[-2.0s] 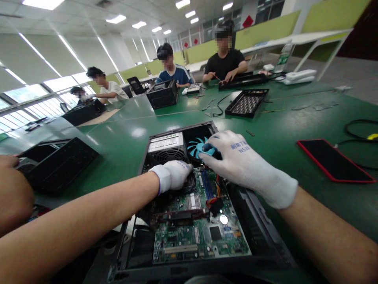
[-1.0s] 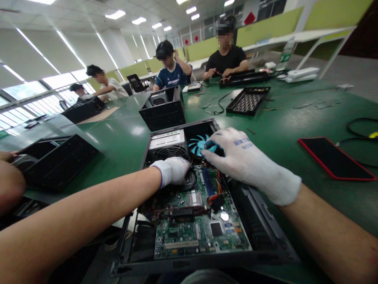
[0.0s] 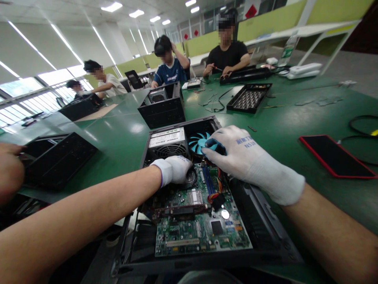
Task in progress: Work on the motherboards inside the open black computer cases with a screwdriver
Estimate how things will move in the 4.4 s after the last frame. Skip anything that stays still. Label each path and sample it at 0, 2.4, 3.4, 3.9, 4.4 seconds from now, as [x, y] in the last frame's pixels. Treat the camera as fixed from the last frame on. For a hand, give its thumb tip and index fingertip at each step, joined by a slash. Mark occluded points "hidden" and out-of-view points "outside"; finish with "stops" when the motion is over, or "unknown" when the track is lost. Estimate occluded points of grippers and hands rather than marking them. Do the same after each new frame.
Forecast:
black computer case with green motherboard: [195, 199] hidden [58, 159] stops
black computer case with dark motherboard: [162, 107] [162, 107] [162, 109] [164, 129] [174, 163]
blue-handled screwdriver: hidden [128, 241] [135, 202] [136, 203] [102, 213]
cooler fan with turquoise blades: [202, 144] [117, 143] [117, 143] [117, 143] hidden
left hand: [188, 182]/[189, 171] [133, 230]/[136, 231] [135, 195]/[138, 199] [138, 196]/[139, 200] [111, 202]/[115, 204]

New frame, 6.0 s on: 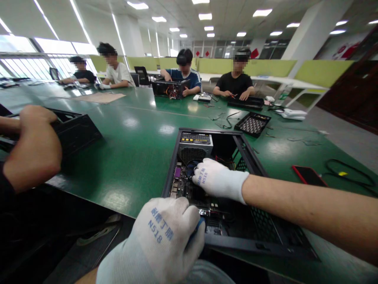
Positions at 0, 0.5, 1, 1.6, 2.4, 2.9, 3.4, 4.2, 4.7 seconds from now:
blue-handled screwdriver: [198, 226] [198, 226] [194, 219] [205, 171] hidden hidden hidden hidden hidden
round dark cooler fan: [194, 170] [222, 160] [221, 154] [228, 160] [223, 162] stops
left hand: [199, 220]/[192, 231] [199, 220]/[192, 232] [198, 217]/[192, 230] [202, 179]/[203, 172] [196, 178]/[199, 172] [196, 179]/[197, 172] [197, 180]/[198, 172] [196, 181]/[198, 173] [199, 185]/[202, 170]
right hand: [203, 185]/[201, 184] [225, 169]/[227, 167] [218, 156]/[224, 154] [235, 157]/[233, 156] [236, 160]/[234, 157] [236, 160]/[235, 157] [236, 160]/[235, 157] [236, 161]/[234, 157] [236, 158]/[234, 157]

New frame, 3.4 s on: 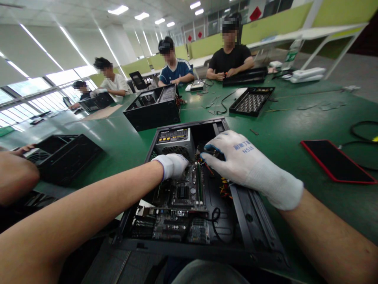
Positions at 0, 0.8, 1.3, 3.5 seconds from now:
black computer case with blue motherboard: [154, 109] [154, 109] [154, 109] [142, 112]
left hand: [183, 178]/[186, 169] [182, 179]/[186, 170] [184, 183]/[189, 166] [142, 192]/[143, 186]
right hand: [203, 154]/[208, 150] [203, 155]/[207, 150] [202, 152]/[206, 150] [143, 117]/[145, 111]

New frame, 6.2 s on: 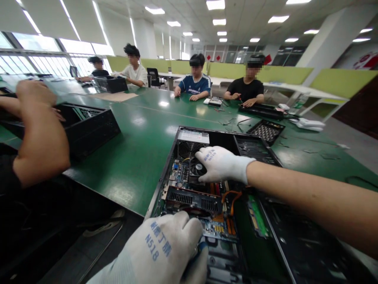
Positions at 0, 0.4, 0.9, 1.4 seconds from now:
blue-handled screwdriver: [200, 248] [200, 248] [194, 245] [212, 168]
square black cooler fan with heatsink: [199, 168] [220, 153] [224, 153] [227, 155]
left hand: [203, 243]/[198, 246] [203, 243]/[201, 243] [201, 242]/[205, 232] [214, 175]/[211, 166]
right hand: [201, 179]/[201, 162] [217, 160]/[225, 150] [221, 155]/[227, 151] [270, 165]/[261, 156]

